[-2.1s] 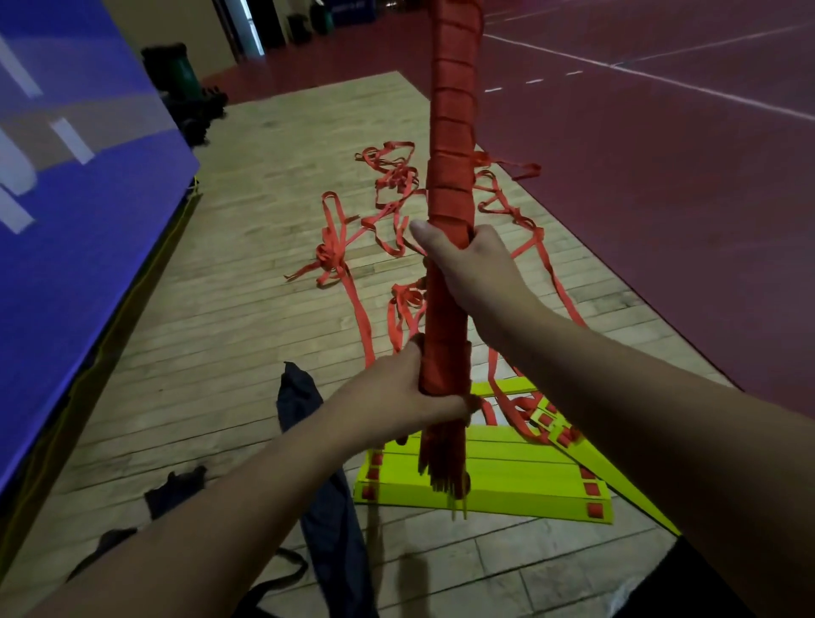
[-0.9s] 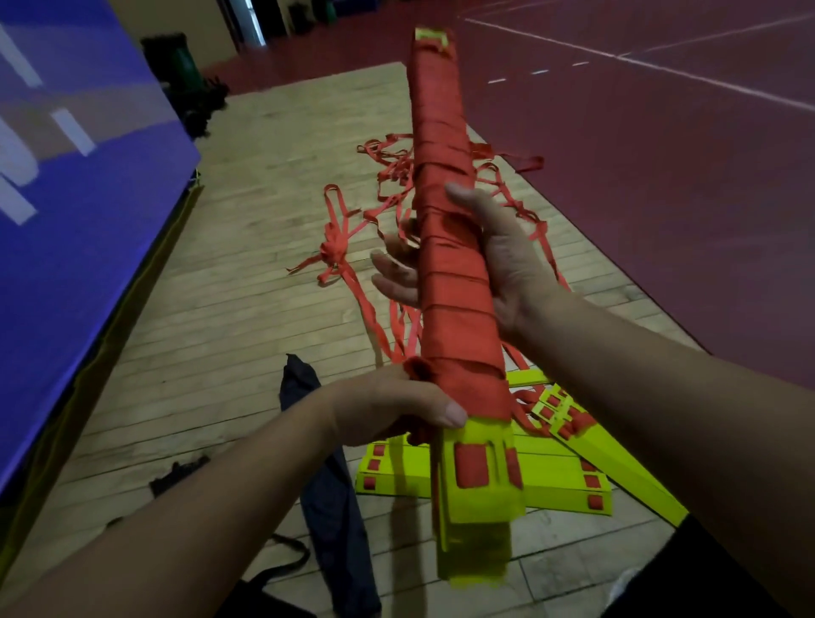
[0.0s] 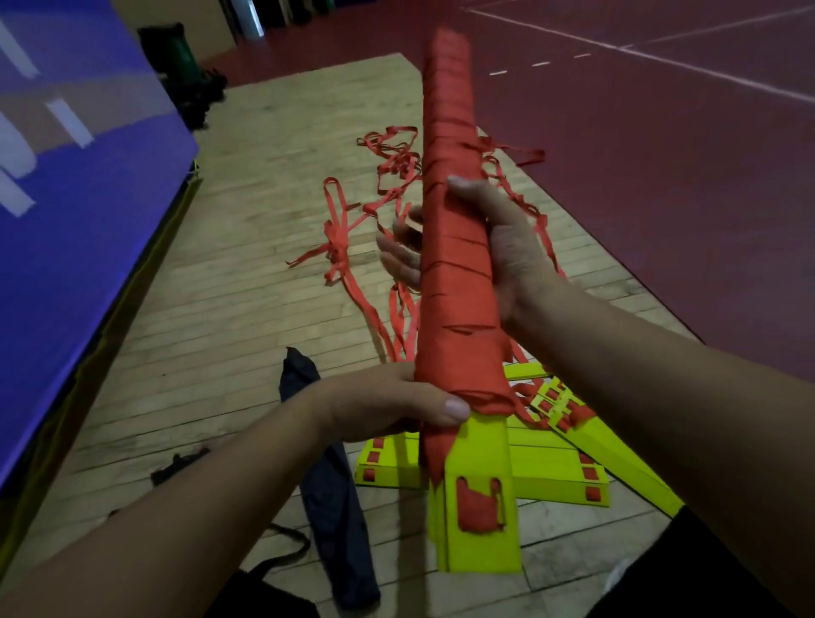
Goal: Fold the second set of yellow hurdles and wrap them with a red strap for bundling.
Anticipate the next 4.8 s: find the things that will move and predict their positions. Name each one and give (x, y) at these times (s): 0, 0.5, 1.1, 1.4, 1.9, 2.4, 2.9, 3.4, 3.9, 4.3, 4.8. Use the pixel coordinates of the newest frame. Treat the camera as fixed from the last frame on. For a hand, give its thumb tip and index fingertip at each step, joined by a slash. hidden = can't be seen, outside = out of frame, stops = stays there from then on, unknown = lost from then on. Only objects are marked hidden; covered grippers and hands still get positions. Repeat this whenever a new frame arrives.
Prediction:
yellow hurdle bundle wrapped in red strap: (456, 255) (488, 209) (462, 279) (479, 220) (476, 213) (460, 229) (474, 214) (448, 241) (455, 214) (453, 223) (457, 217)
left hand: (470, 432)/(488, 406) (476, 419)/(448, 397) (473, 401)/(456, 421) (481, 407)/(455, 418) (486, 405)/(474, 381) (480, 440)/(451, 460) (493, 404)/(471, 400) (471, 442)/(472, 447) (503, 407)/(474, 407) (508, 428)/(479, 427) (490, 411)/(484, 394)
right hand: (437, 188)/(409, 216) (441, 199)/(459, 217) (429, 236)/(428, 248) (443, 217)/(456, 215) (467, 172)/(468, 186) (430, 189)/(431, 222) (446, 196)/(467, 213) (421, 194)/(425, 232) (436, 199)/(441, 210) (451, 166)/(424, 227) (454, 161)/(431, 191)

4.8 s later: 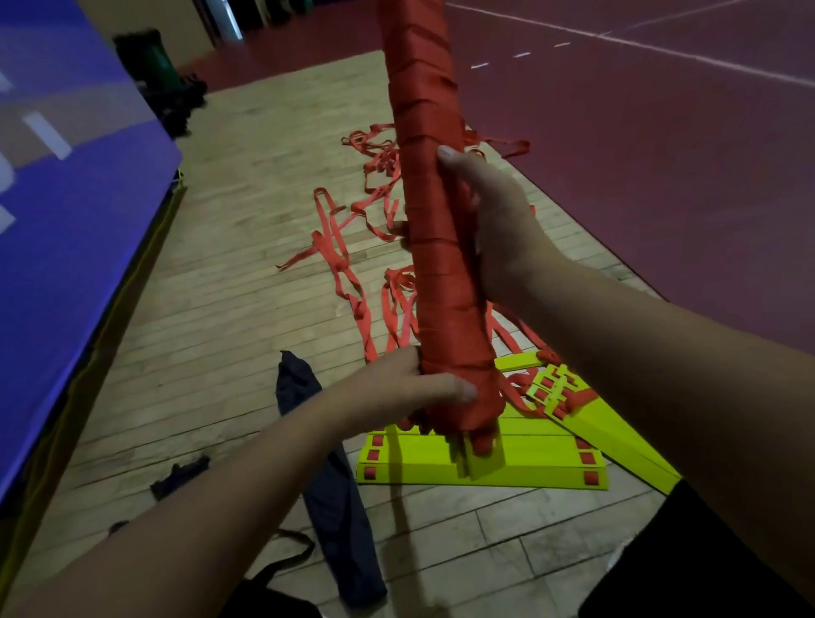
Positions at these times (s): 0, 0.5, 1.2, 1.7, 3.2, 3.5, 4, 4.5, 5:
yellow hurdle bundle wrapped in red strap: (438, 210) (465, 205) (444, 226) (500, 178) (507, 180) (475, 190) (454, 182) (444, 214) (433, 202)
left hand: (480, 400)/(475, 384) (486, 395)/(462, 412) (494, 429)/(508, 406) (502, 393)/(474, 391) (489, 481)/(503, 458) (464, 470)/(443, 467) (498, 396)/(481, 378) (478, 461)/(434, 463) (486, 363)/(470, 334)
right hand: (432, 155)/(411, 185) (426, 186)/(429, 203) (421, 185)/(415, 217) (478, 158)/(486, 165) (510, 116)/(465, 178) (450, 146)/(450, 196) (461, 133)/(435, 171) (435, 161)/(418, 231) (396, 186)/(396, 199)

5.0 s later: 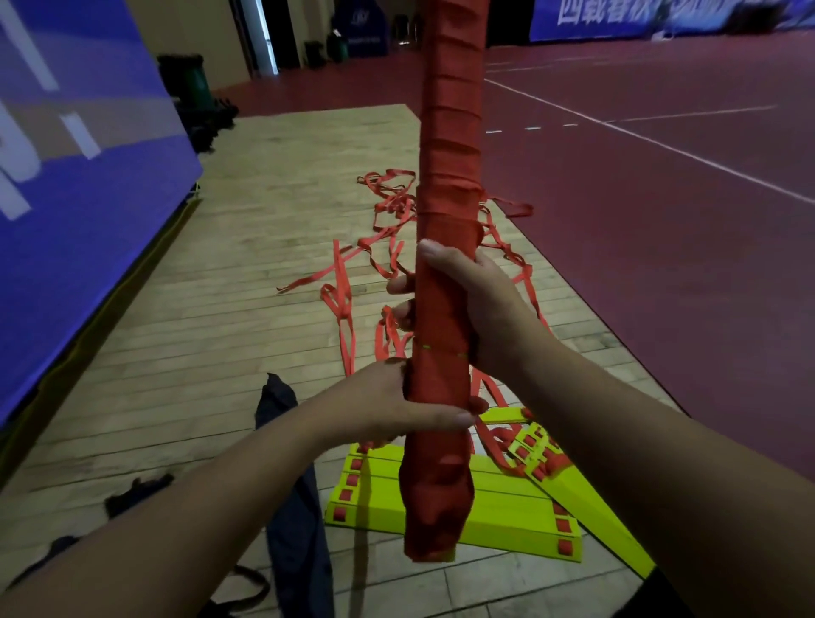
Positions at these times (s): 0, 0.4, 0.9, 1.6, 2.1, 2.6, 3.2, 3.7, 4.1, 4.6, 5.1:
yellow hurdle bundle wrapped in red strap: (447, 261) (438, 264) (450, 283) (436, 275) (434, 290) (442, 321) (437, 301) (453, 289) (436, 306) (444, 313) (417, 308)
left hand: (479, 418)/(465, 387) (443, 440)/(398, 445) (451, 405)/(437, 410) (452, 444)/(411, 461) (461, 403)/(432, 407) (440, 433)/(413, 443) (457, 432)/(450, 421) (453, 409)/(438, 401) (450, 403)/(423, 390) (454, 405)/(444, 411) (440, 393)/(424, 381)
right hand: (416, 244)/(412, 253) (451, 218)/(408, 258) (422, 232)/(430, 242) (402, 263)/(403, 275) (440, 243)/(421, 267) (405, 272)/(410, 269) (423, 239)/(407, 260) (421, 240)/(411, 246) (423, 238)/(424, 258) (419, 243)/(410, 256) (423, 240)/(404, 257)

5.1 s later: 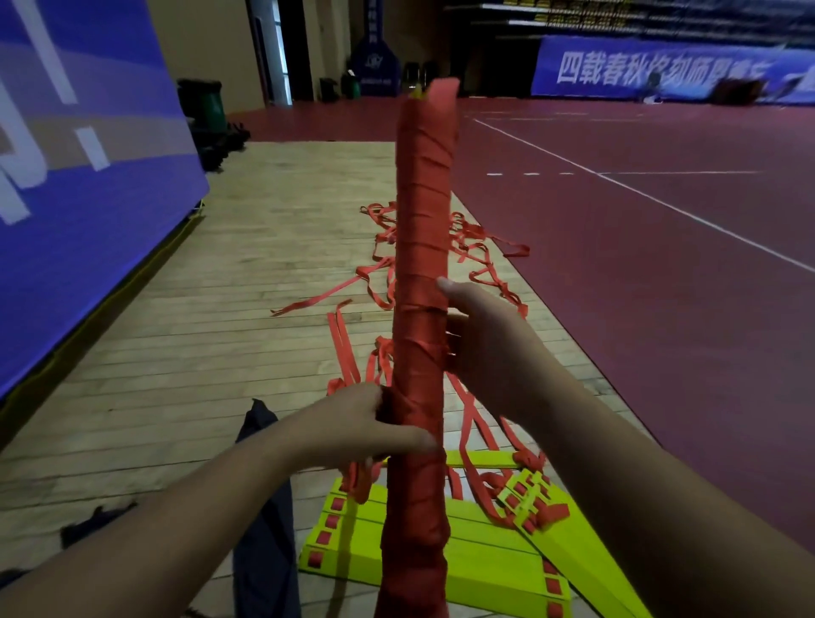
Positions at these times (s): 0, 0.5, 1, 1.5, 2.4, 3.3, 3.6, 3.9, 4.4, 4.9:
yellow hurdle bundle wrapped in red strap: (419, 350) (418, 356) (429, 363) (441, 385) (416, 386) (439, 396) (435, 402) (425, 412) (439, 410) (434, 431)
left hand: (438, 443)/(419, 426) (428, 476)/(429, 450) (445, 448)/(423, 437) (419, 463)/(378, 475) (425, 447)/(433, 423) (441, 459)/(445, 428) (447, 447)/(437, 410) (447, 435)/(441, 418) (445, 459)/(424, 432) (429, 488)/(445, 470)
right hand: (430, 283)/(409, 298) (401, 316)/(379, 332) (407, 301)/(407, 311) (413, 306)/(395, 328) (404, 312)/(389, 322) (403, 318)/(402, 312) (400, 309)/(412, 310) (394, 305)/(394, 317) (392, 314)/(417, 297) (406, 332)/(375, 340)

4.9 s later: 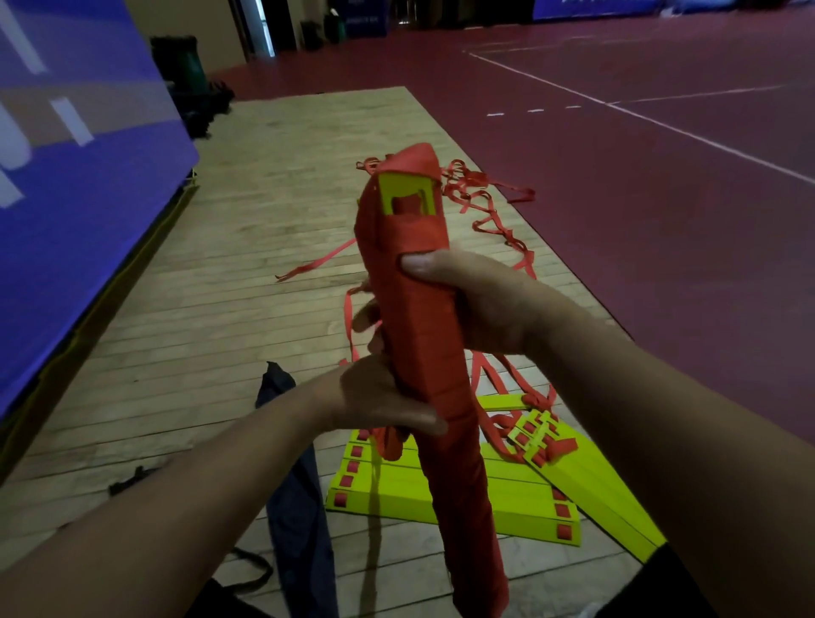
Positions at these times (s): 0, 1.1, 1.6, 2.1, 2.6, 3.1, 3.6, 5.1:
yellow hurdle bundle wrapped in red strap: (433, 370) (438, 378) (407, 357) (417, 360) (379, 359) (402, 341) (360, 362) (375, 327)
left hand: (434, 423)/(447, 406) (446, 394)/(434, 385) (388, 309)/(387, 314) (346, 297)/(338, 342) (330, 270)/(342, 283) (330, 294)/(326, 339) (343, 284)/(357, 309) (352, 279)/(365, 330)
right hand: (396, 272)/(368, 285) (385, 252)/(403, 248) (416, 285)/(401, 330) (367, 345)/(386, 354) (356, 318)/(364, 345) (367, 339)/(372, 343) (347, 330)/(365, 326) (364, 365)/(388, 349)

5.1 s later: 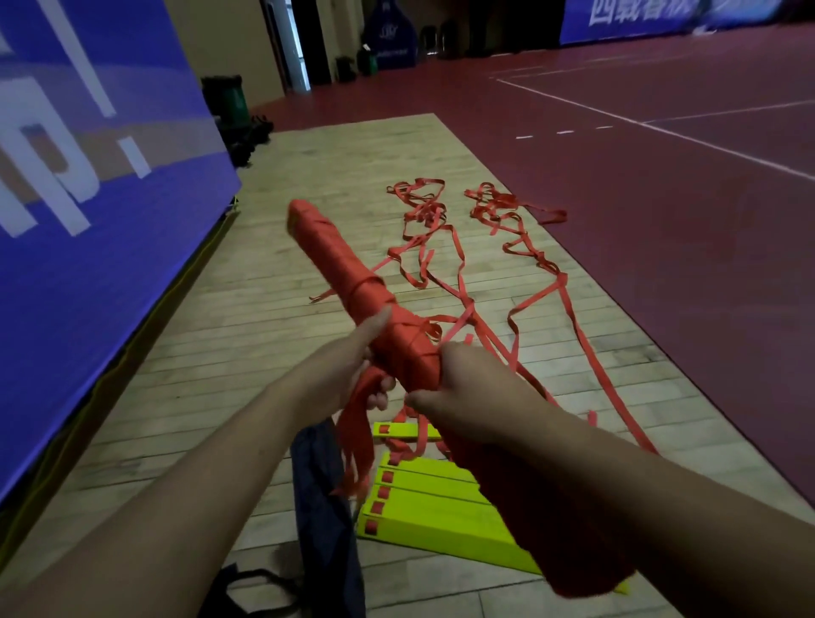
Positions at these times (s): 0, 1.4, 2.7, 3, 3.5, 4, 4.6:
yellow hurdle bundle wrapped in red strap: (418, 357) (374, 340) (382, 305) (341, 299) (365, 310) (351, 296) (388, 294)
left hand: (397, 310)/(406, 358) (376, 305)/(390, 319) (367, 314)/(383, 342) (372, 313)/(376, 326) (362, 293)/(379, 316) (386, 302)/(385, 329) (377, 310)/(382, 354)
right hand: (407, 395)/(430, 379) (372, 352)/(373, 393) (390, 359)/(443, 363) (383, 357)/(413, 341) (376, 353)/(400, 373) (393, 338)/(418, 338) (386, 357)/(405, 375)

